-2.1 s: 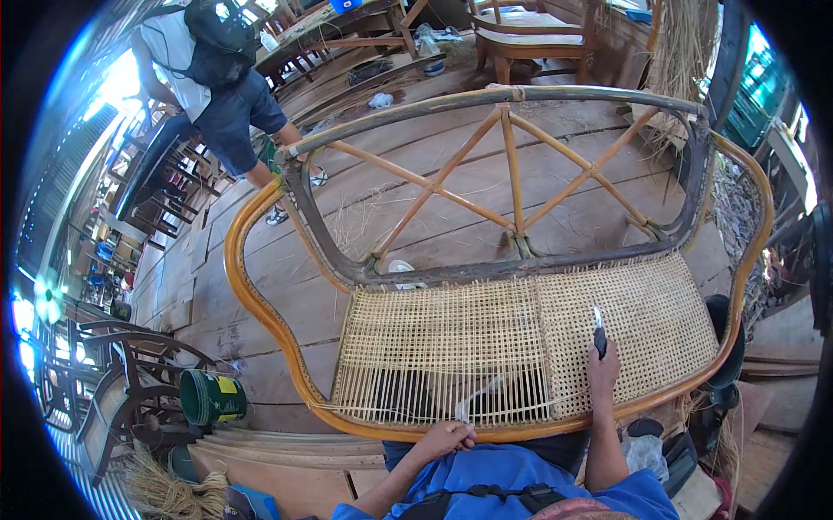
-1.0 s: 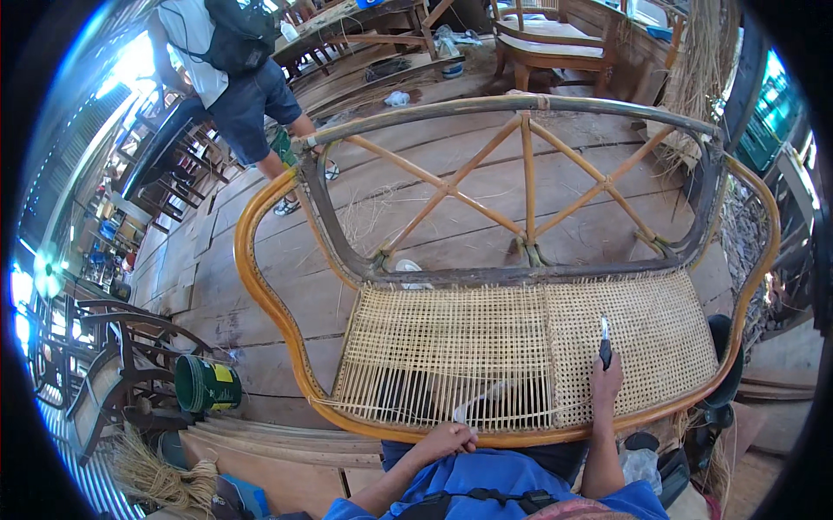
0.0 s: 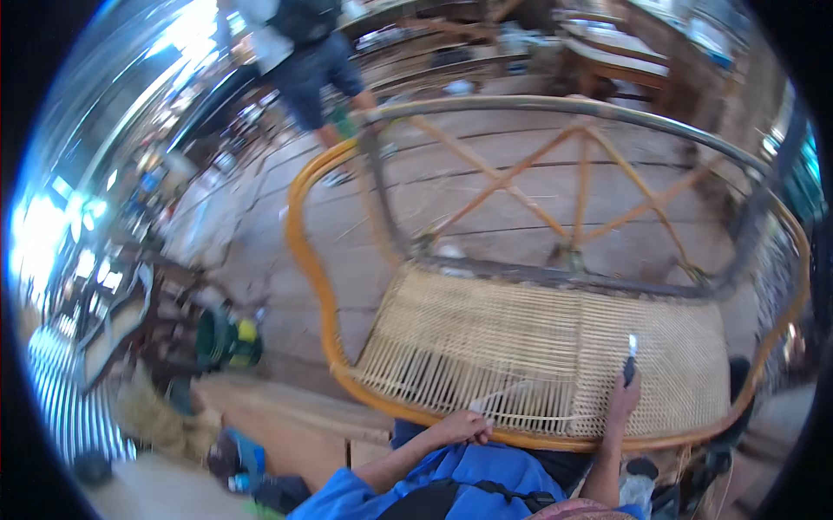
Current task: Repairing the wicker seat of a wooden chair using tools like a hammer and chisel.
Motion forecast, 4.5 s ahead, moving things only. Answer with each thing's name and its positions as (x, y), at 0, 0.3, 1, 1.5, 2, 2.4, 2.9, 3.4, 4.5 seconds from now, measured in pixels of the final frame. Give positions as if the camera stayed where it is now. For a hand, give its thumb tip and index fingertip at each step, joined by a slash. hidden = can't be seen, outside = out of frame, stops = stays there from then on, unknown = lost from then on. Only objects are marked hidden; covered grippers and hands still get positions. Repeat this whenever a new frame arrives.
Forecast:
knife with dark wrapped handle: (630, 361) (638, 363) (630, 363) (630, 363) (632, 364) (641, 364) (653, 364) (652, 375) (661, 372)
right hand: (624, 376)/(630, 372) (627, 378)/(635, 371) (625, 375)/(630, 377) (635, 374)/(627, 374) (634, 373)/(627, 374) (642, 373)/(633, 375) (650, 374)/(646, 376) (644, 374)/(643, 378) (660, 378)/(654, 377)

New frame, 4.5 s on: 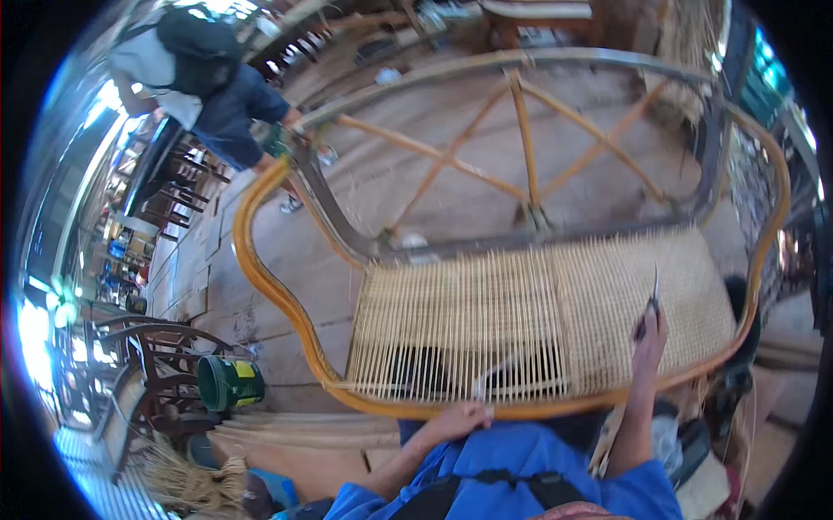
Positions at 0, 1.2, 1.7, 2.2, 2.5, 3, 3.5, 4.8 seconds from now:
knife with dark wrapped handle: (652, 304) (592, 339) (584, 347) (585, 338) (593, 337) (575, 361) (557, 353) (564, 347)
left hand: (490, 409)/(487, 420) (484, 382)/(485, 377) (466, 357)/(456, 357) (479, 348)/(463, 356) (478, 347)/(463, 354) (473, 348)/(458, 356) (471, 349)/(457, 357) (510, 371)/(511, 356)
right hand: (652, 311)/(646, 311) (598, 346)/(599, 336) (588, 354)/(595, 350) (589, 347)/(597, 344) (593, 345)/(602, 337) (583, 354)/(593, 350) (559, 347)/(579, 342) (572, 339)/(585, 344)

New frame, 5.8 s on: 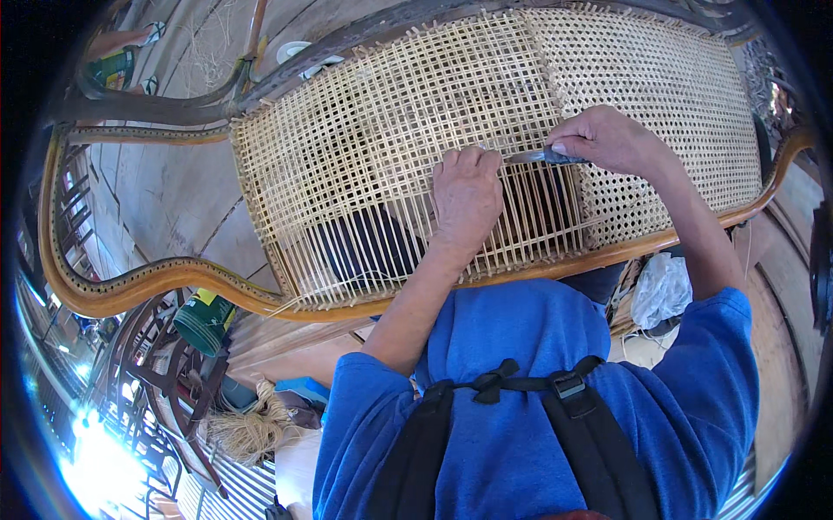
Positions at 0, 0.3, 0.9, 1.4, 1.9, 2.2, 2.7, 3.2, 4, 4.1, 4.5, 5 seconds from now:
knife with dark wrapped handle: (547, 155) (540, 154) (533, 185) (521, 228) (427, 198) (444, 193) (452, 200) (456, 200) (526, 205) (524, 205) (521, 193) (530, 194)
small hammer with black grip: hidden hidden hidden (594, 316) (668, 299) (631, 152) (578, 138) (583, 144) (655, 228) (637, 217) (661, 183) (639, 197)
left hand: (492, 176)/(495, 163) (492, 177)/(496, 163) (597, 287)/(639, 262) (530, 238)/(526, 201) (466, 184)/(449, 165) (469, 177)/(463, 169) (479, 188)/(472, 176) (479, 186)/(473, 174) (546, 202)/(546, 187) (544, 198)/(544, 184) (544, 190)/(541, 176) (552, 191)/(552, 177)
right hand: (562, 149)/(554, 143) (553, 153)/(551, 149) (616, 263)/(602, 257) (614, 278)/(615, 277) (675, 276)/(676, 254) (634, 189)/(638, 173) (556, 132)/(567, 134) (566, 141)/(574, 142) (653, 229)/(649, 221) (636, 227)/(631, 216) (667, 195)/(661, 177) (636, 210)/(621, 198)

